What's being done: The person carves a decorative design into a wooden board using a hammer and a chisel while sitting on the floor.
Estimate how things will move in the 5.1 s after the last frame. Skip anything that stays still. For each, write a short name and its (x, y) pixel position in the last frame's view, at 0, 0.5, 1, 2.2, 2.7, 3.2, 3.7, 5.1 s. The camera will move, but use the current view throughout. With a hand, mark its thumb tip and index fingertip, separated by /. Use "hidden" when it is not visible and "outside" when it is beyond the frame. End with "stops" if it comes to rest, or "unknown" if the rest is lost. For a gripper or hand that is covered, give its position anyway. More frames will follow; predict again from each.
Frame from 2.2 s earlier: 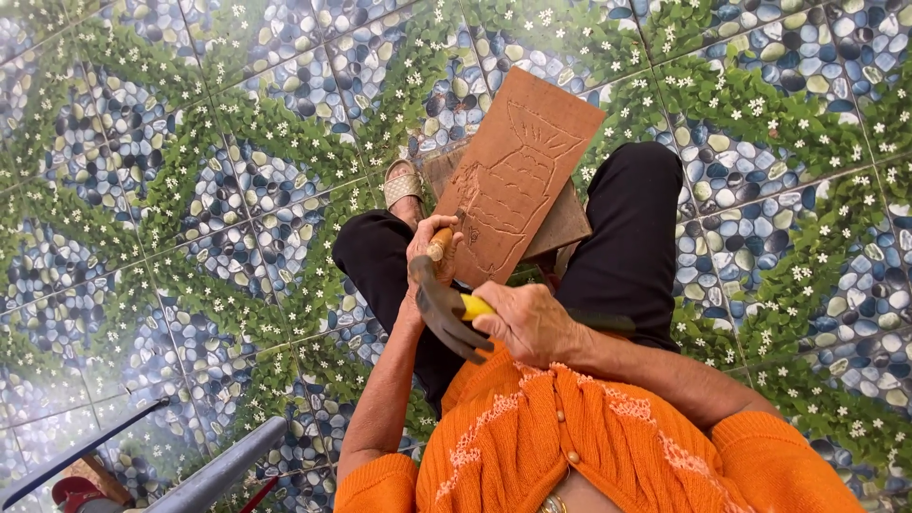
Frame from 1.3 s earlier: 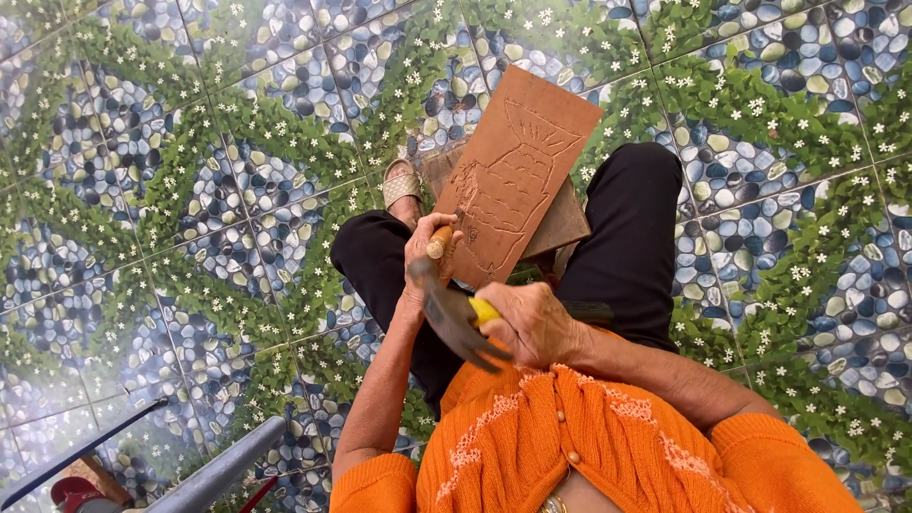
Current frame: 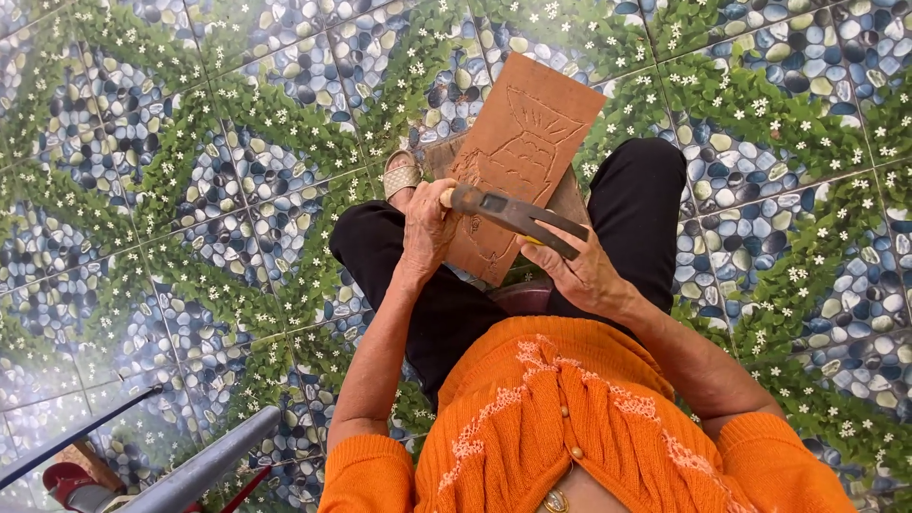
claw hammer with yellow and black handle: (522, 222) (515, 227) (518, 235) (505, 248) (498, 238) (527, 219) (519, 240) (482, 247)
left hand: (465, 198)/(458, 187) (467, 204)/(459, 197) (475, 194)/(462, 202) (462, 200)/(467, 188) (459, 198)/(464, 192) (460, 206)/(450, 206) (458, 207)/(450, 201) (471, 206)/(456, 195)
right hand: (524, 239)/(522, 240) (514, 236)/(514, 232) (513, 241)/(518, 234) (510, 254)/(517, 256) (507, 242)/(509, 246) (527, 230)/(519, 241) (523, 250)/(518, 261) (486, 248)/(498, 252)

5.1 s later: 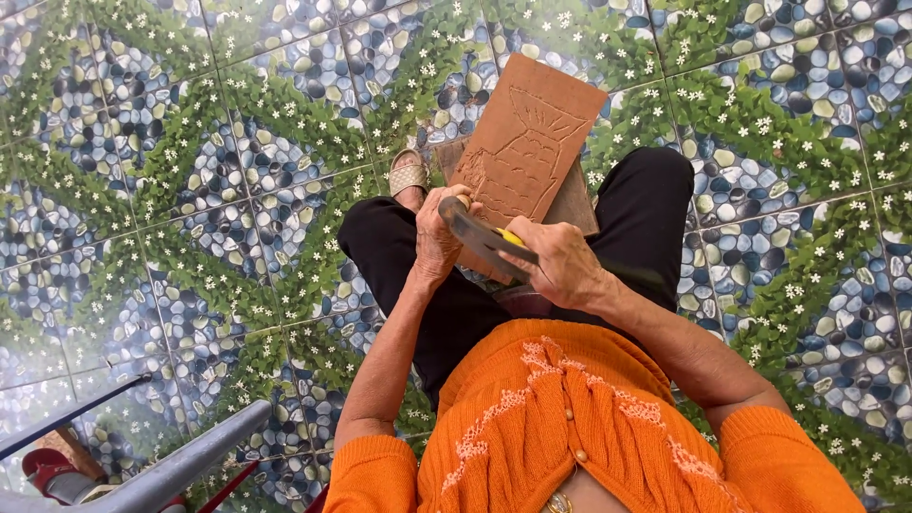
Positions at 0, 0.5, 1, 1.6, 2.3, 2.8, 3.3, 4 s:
claw hammer with yellow and black handle: (496, 242) (506, 231) (514, 247) (497, 235) (499, 226) (508, 227) (524, 235) (509, 220)
left hand: (482, 202)/(469, 191) (471, 198)/(466, 194) (461, 188)/(458, 185) (481, 199)/(471, 190) (469, 196)/(474, 188) (473, 205)/(473, 196) (471, 201)/(467, 194) (472, 195)/(467, 190)
right hand: (500, 242)/(510, 248) (518, 230)/(520, 250) (521, 244)/(520, 260) (510, 228)/(528, 251) (513, 228)/(529, 248) (519, 233)/(520, 262) (528, 241)/(534, 266) (521, 222)/(524, 247)

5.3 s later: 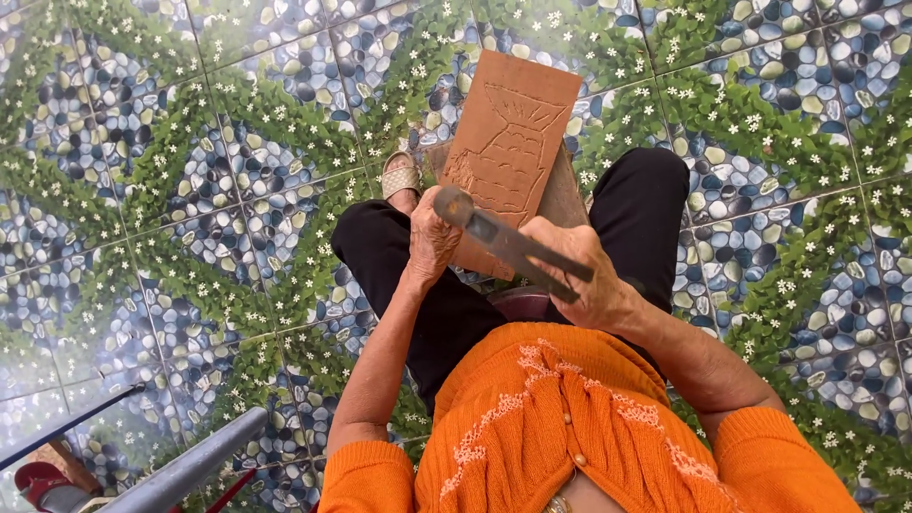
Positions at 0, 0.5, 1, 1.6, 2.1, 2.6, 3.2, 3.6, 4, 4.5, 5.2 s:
claw hammer with yellow and black handle: (516, 247) (542, 223) (533, 315) (528, 308) (529, 317) (531, 318) (524, 327) (524, 323) (526, 318) (516, 300) (513, 305)
wooden-handled chisel: (447, 207) (445, 227) (468, 248) (471, 243) (473, 249) (472, 250) (470, 249) (468, 245) stops
left hand: (463, 204)/(462, 200) (466, 221)/(454, 208) (483, 247)/(472, 226) (482, 243)/(473, 225) (482, 250)/(476, 237) (482, 247)/(477, 238) (480, 244)/(474, 232) (478, 243)/(473, 228) (482, 246)/(477, 230) (482, 244)/(478, 233) (481, 235)/(477, 222)
right hand: (518, 248)/(519, 261) (550, 241)/(543, 242) (531, 326)/(534, 309) (522, 324)/(532, 302) (533, 325)/(524, 308) (542, 324)/(528, 309) (528, 337)/(525, 320) (525, 333)/(521, 316) (528, 326)/(523, 313) (519, 303)/(525, 298) (513, 315)/(518, 307)

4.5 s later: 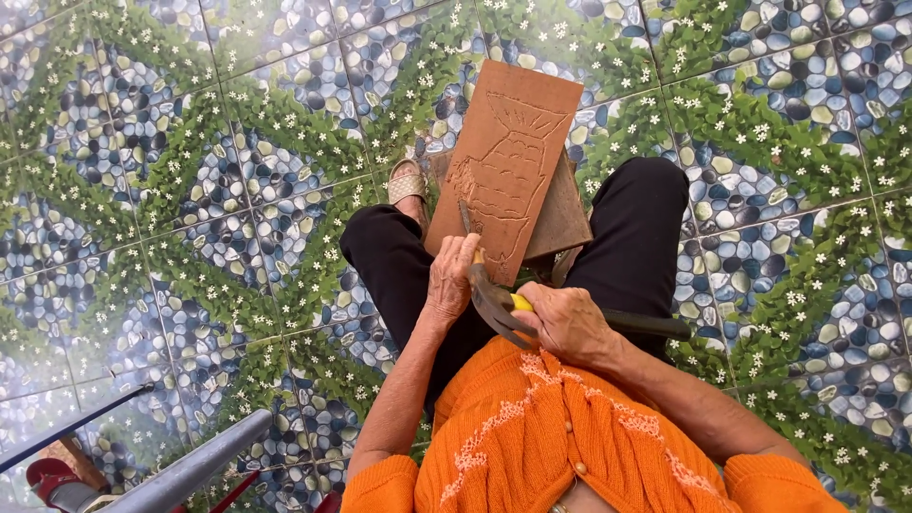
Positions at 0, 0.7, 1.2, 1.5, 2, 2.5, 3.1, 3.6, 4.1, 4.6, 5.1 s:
claw hammer with yellow and black handle: (513, 306) (510, 311) (512, 316) (511, 310) (519, 320) (513, 302) (518, 332) (510, 319) (506, 319) (505, 333) (499, 306)
left hand: (481, 250)/(477, 239) (480, 241)/(476, 228) (479, 239)/(477, 229) (482, 239)/(478, 228) (478, 237)/(476, 225) (477, 235)/(476, 223) (475, 246)/(474, 236) (477, 244)/(476, 237) (476, 240)/(476, 234) (475, 239)/(474, 231) (474, 234)/(467, 222)
right hand: (515, 309)/(522, 304) (509, 321)/(515, 313) (509, 327)/(517, 312) (508, 320)/(518, 309) (520, 339)/(524, 314) (513, 313)/(526, 301) (520, 343)/(519, 325) (508, 332)/(515, 319) (503, 330)/(512, 314) (508, 353)/(512, 322) (498, 322)/(512, 304)

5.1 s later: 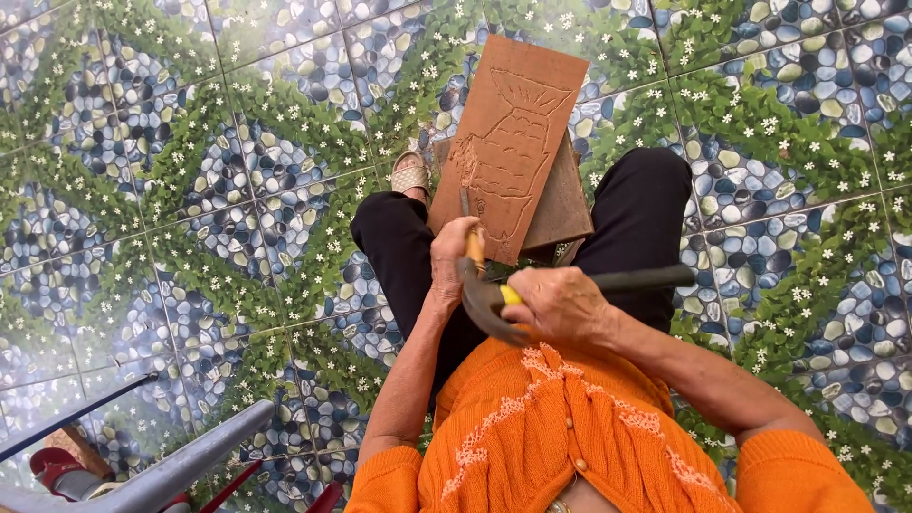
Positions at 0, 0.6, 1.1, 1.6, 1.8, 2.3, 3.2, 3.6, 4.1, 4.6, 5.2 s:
claw hammer with yellow and black handle: (502, 298) (544, 292) (516, 314) (520, 300) (516, 302) (513, 308) (509, 284) (519, 300) (509, 317) (503, 298) (536, 265)
right hand: (500, 313)/(515, 296) (550, 302)/(543, 285) (515, 331)/(524, 307) (517, 309)/(522, 294) (514, 313)/(523, 299) (509, 326)/(513, 300) (504, 293)/(519, 284) (517, 311)/(523, 298) (508, 333)/(514, 308) (502, 308)/(513, 294) (527, 276)/(538, 274)

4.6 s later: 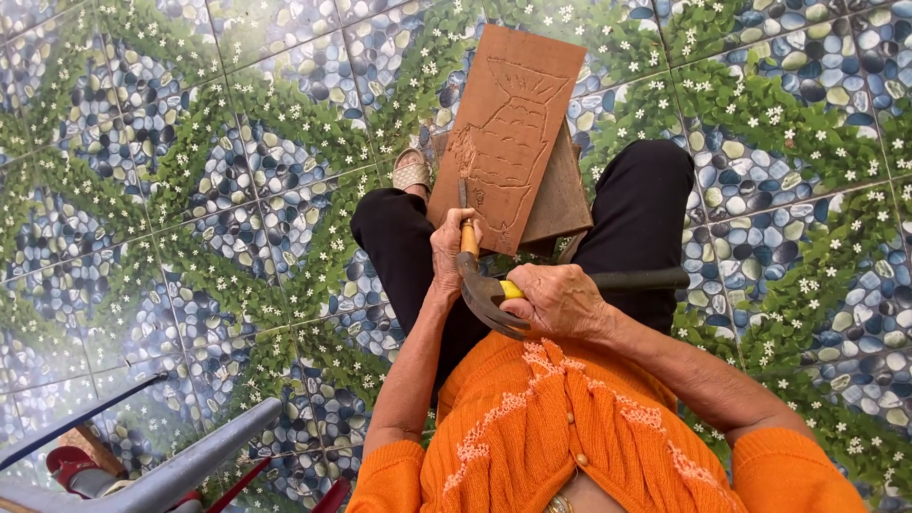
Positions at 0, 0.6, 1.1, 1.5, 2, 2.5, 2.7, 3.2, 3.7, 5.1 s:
claw hammer with yellow and black handle: (503, 292) (536, 259) (602, 227) (610, 223) (610, 223) (568, 256) (532, 228) (526, 213) (558, 205) (590, 182)
wooden-handled chisel: (467, 228) (459, 230) (436, 214) (438, 211) (440, 209) (475, 186) (474, 174) (476, 160) (481, 165) (501, 160)
left hand: (478, 223)/(476, 213) (473, 211)/(468, 207) (451, 204)/(448, 197) (455, 197)/(452, 194) (459, 196)/(457, 195) (484, 181)/(479, 177) (483, 181)/(481, 176) (482, 175)/(469, 179) (497, 184)/(479, 178) (504, 175)/(495, 174)
right hand: (502, 302)/(513, 288) (527, 270)/(538, 268) (599, 237)/(595, 257) (612, 230)/(604, 255) (610, 229)/(602, 255) (567, 265)/(556, 269) (540, 235)/(535, 242) (534, 215)/(525, 230) (559, 218)/(538, 229) (606, 178)/(573, 210)

